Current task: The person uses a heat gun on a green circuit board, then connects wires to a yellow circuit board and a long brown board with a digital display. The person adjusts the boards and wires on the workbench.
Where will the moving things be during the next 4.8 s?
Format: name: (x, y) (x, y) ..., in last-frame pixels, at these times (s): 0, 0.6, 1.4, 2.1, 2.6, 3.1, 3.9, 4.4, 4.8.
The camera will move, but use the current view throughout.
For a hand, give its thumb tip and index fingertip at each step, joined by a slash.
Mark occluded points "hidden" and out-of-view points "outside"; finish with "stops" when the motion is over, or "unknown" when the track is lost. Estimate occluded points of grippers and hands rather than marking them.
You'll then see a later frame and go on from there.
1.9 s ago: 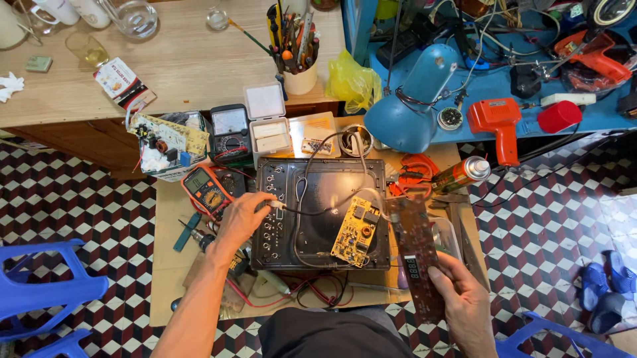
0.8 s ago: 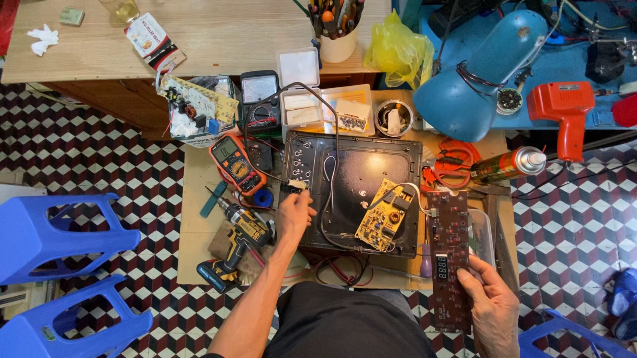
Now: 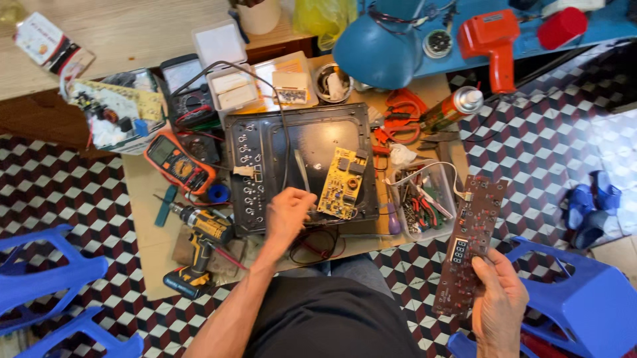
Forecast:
long brown circuit board with digital display: (471, 246) (453, 249) (366, 207) (366, 214) (369, 208) (378, 201) (378, 208) (394, 235) (350, 194)
yellow circuit board: (342, 183) (344, 184) (343, 197) stops
white ribbon cable: (438, 164) (411, 171) (306, 171) (305, 178) (309, 175) (323, 163) (322, 172) (347, 182) (308, 201)
left hand: (312, 199)/(309, 199) (372, 205)/(365, 186) (299, 205)/(303, 199) (303, 202)/(306, 201) (303, 205)/(303, 200) (309, 192)/(307, 188) (307, 201)/(307, 198) (316, 224)/(316, 217) (333, 233)/(331, 231)
right hand: (480, 262)/(479, 246) (465, 262)/(461, 246) (381, 210)/(377, 199) (375, 213)/(372, 203) (380, 211)/(377, 202) (390, 208)/(388, 197) (389, 211)/(387, 202) (406, 241)/(405, 228) (380, 207)/(373, 192)

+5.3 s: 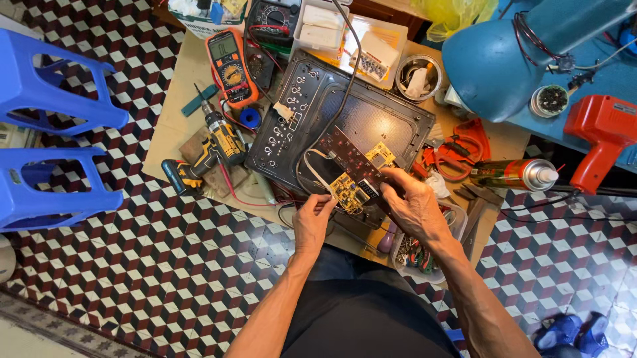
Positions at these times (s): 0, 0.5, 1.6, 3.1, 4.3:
long brown circuit board with digital display: (356, 167) (359, 166) (350, 155) (350, 158) (349, 160)
right hand: (383, 186)/(381, 171) (387, 186)/(384, 172) (377, 175)/(371, 166) (373, 174)/(366, 170) (373, 174)/(367, 172)

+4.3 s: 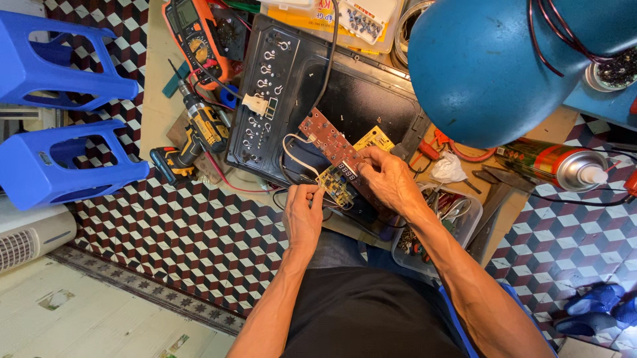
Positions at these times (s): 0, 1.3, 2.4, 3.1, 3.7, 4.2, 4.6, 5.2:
long brown circuit board with digital display: (334, 145) (380, 146) (381, 141) (379, 150) (370, 101) (369, 99) (388, 102) (388, 102)
yellow circuit board: (348, 171) (358, 169) (367, 163) (365, 169) (373, 158) (375, 164) (387, 157) (387, 157)
white ribbon cable: (291, 154) (320, 119) (319, 111) (322, 123) (329, 127) (323, 134) stops
left hand: (322, 190)/(316, 191) (322, 200)/(316, 191) (297, 195)/(306, 188) (306, 193)/(309, 187) (314, 190)/(321, 191) (310, 192)/(309, 187) (286, 158)/(284, 141) (222, 36)/(221, 33)
right hand: (362, 163)/(358, 158) (382, 156)/(376, 148) (375, 152)/(371, 143) (379, 159)/(373, 155) (396, 112)/(396, 99) (391, 95)/(394, 94) (455, 161)/(465, 144) (433, 240)/(437, 235)

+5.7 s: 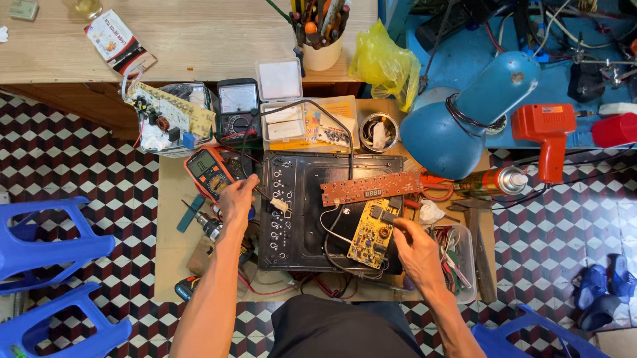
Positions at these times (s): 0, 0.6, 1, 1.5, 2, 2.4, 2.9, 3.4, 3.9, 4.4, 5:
black power cord with white plug: (279, 204) (320, 167) (391, 67) outside outside outside outside outside (462, 8) (461, 5) (389, 53)
left hand: (255, 177)/(256, 183) (277, 136)/(284, 149) (333, 66)/(341, 65) outside/(416, 6) (429, 15)/(425, 20) (309, 138)/(311, 135) (277, 179)/(279, 172) (280, 165)/(282, 160) (279, 163)/(281, 158) (275, 167)/(276, 163) (301, 176)/(299, 172)
right hand: (397, 233)/(398, 223) (381, 239)/(378, 230) (538, 155)/(522, 145) outside (473, 2)/outside outside outside (458, 3)/(471, 1) (454, 17)/(464, 11) (461, 15)/(463, 5) (528, 125)/(523, 124)

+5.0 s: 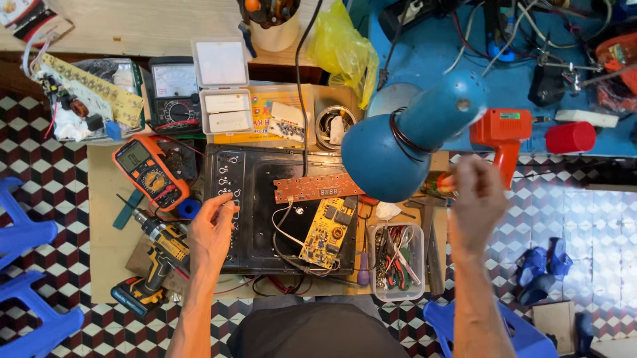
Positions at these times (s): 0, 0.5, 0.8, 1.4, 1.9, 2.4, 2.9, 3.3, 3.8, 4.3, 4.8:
long brown circuit board with digital display: (320, 187) (320, 187) (320, 187) (320, 187) (331, 188) (337, 189) (329, 192) stops
left hand: (230, 205)/(230, 197) (249, 209)/(245, 197) (261, 195)/(260, 184) (269, 187)/(269, 176) (271, 202)/(269, 177) (277, 209)/(275, 179) (274, 213)/(270, 181) (273, 215)/(269, 186) (273, 206)/(271, 188) (277, 202)/(270, 189) (278, 202)/(272, 187)
right hand: (464, 166)/(461, 163) (403, 229)/(415, 215) (397, 246)/(406, 233) (391, 222)/(397, 209) (385, 201)/(391, 189) (385, 198)/(389, 188) (384, 196)/(380, 179) (375, 190)/(372, 177) (381, 197)/(380, 185) (379, 197)/(375, 181) (379, 192)/(376, 181)

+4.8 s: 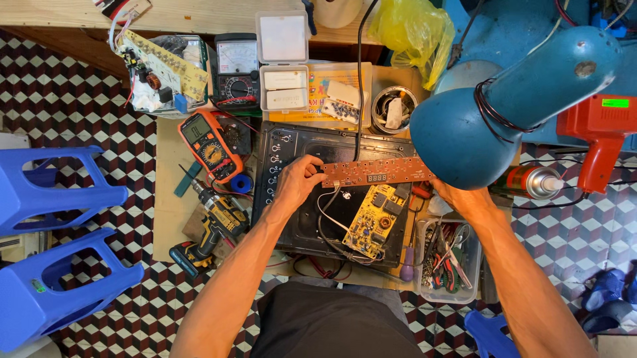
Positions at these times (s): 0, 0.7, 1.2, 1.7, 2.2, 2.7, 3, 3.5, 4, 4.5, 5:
left hand: (325, 178)/(319, 163) (324, 176)/(318, 161) (315, 172)/(308, 154) (310, 175)/(303, 157) (309, 175)/(303, 158) (308, 175)/(302, 158) (308, 175)/(302, 158) (312, 176)/(310, 161) (320, 174)/(317, 160) stops
right hand: (433, 176)/(430, 164) (426, 169)/(424, 156) (428, 170)/(425, 156) (427, 169)/(423, 153) (428, 173)/(425, 157) (433, 178)/(429, 162) stops

